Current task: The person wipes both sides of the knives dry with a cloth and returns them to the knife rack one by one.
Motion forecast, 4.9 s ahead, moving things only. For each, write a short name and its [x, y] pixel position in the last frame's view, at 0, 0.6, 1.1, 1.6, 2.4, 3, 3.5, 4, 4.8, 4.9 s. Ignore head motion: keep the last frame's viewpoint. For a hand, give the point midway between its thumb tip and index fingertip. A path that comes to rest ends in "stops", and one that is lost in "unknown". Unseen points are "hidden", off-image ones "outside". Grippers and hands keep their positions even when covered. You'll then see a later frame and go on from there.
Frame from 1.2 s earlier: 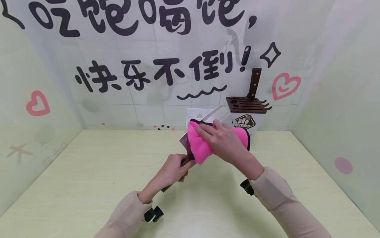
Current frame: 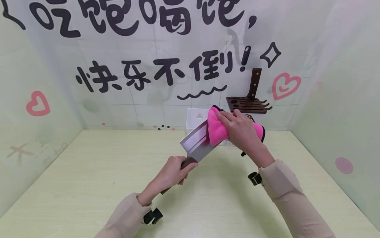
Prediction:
steel cleaver with dark handle: [198, 141] [198, 141] [196, 142] [190, 144] [213, 121] [208, 125] hidden hidden [191, 143] [193, 143]
pink cloth with black trim: [221, 128] [223, 127] [218, 130] [209, 136] [198, 147] [192, 155] [190, 158] [190, 155] [211, 133] [212, 133]
right hand: [215, 123] [217, 121] [211, 125] [202, 131] [188, 140] [182, 148] [179, 152] [180, 146] [202, 128] [204, 127]

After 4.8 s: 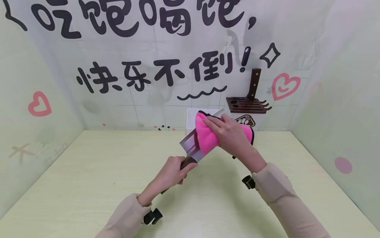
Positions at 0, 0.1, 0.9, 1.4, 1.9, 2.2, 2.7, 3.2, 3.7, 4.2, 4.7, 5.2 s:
steel cleaver with dark handle: [192, 143] [193, 144] [197, 142] [197, 141] [197, 141] [195, 142] [187, 143] [210, 124] [206, 128] [205, 129] [207, 126] [212, 122]
pink cloth with black trim: [211, 134] [213, 133] [218, 129] [222, 129] [221, 129] [217, 132] [207, 141] [199, 151] [195, 159] [194, 161] [198, 157] [203, 149]
right hand: [202, 129] [204, 127] [211, 124] [215, 123] [213, 125] [209, 127] [198, 135] [189, 144] [184, 151] [184, 154] [188, 149] [195, 142]

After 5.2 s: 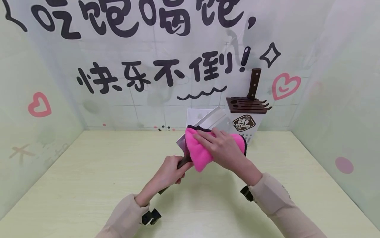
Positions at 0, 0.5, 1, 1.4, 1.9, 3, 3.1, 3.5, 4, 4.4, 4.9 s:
steel cleaver with dark handle: [211, 122] [188, 143] [193, 144] [195, 143] [197, 143] [198, 142] [197, 142] [195, 142] [188, 142] [208, 125] [205, 129]
pink cloth with black trim: [203, 149] [209, 141] [214, 137] [218, 134] [222, 132] [224, 132] [223, 133] [217, 138] [208, 145] [202, 153] [197, 160]
right hand: [194, 142] [200, 137] [206, 133] [210, 130] [215, 128] [217, 129] [216, 129] [210, 132] [200, 140] [193, 147] [187, 152]

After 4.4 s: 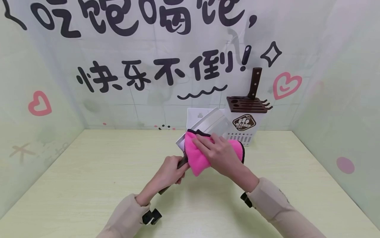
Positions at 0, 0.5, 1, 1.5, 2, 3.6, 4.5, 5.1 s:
steel cleaver with dark handle: [208, 124] [205, 128] [203, 130] [204, 129] [207, 124] [198, 140] [197, 141] [190, 143]
pink cloth with black trim: [202, 152] [197, 159] [196, 162] [197, 161] [203, 153] [228, 131] [221, 134] [211, 140]
right hand: [193, 147] [187, 152] [186, 154] [187, 153] [194, 147] [220, 128] [213, 130] [203, 136]

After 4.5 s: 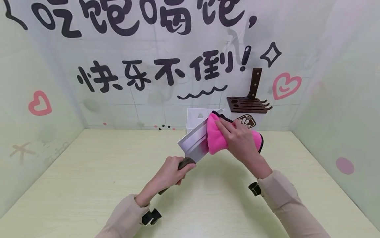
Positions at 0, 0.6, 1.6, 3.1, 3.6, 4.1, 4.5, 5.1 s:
steel cleaver with dark handle: [197, 141] [190, 143] [211, 124] hidden hidden hidden [212, 122] [184, 144]
pink cloth with black trim: [221, 134] [211, 140] [200, 151] [193, 160] [193, 159] [194, 157] [198, 150] [204, 142]
right hand: [213, 130] [203, 136] [191, 146] [182, 152] [182, 151] [183, 148] [188, 142] [195, 137]

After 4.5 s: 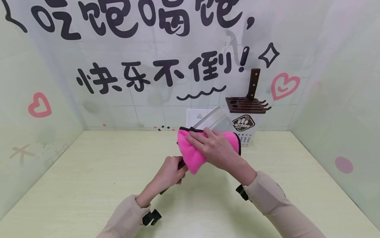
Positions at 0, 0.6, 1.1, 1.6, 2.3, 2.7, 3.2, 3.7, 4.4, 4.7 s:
steel cleaver with dark handle: [211, 122] [183, 144] [188, 145] [193, 145] [195, 145] [195, 145] [193, 146] [189, 147] [215, 123] [211, 125]
pink cloth with black trim: [197, 150] [203, 142] [209, 136] [214, 132] [219, 129] [219, 129] [215, 133] [209, 137] [200, 147] [197, 151]
right hand: [188, 142] [194, 137] [201, 132] [206, 128] [211, 125] [212, 125] [208, 128] [201, 132] [192, 141] [188, 144]

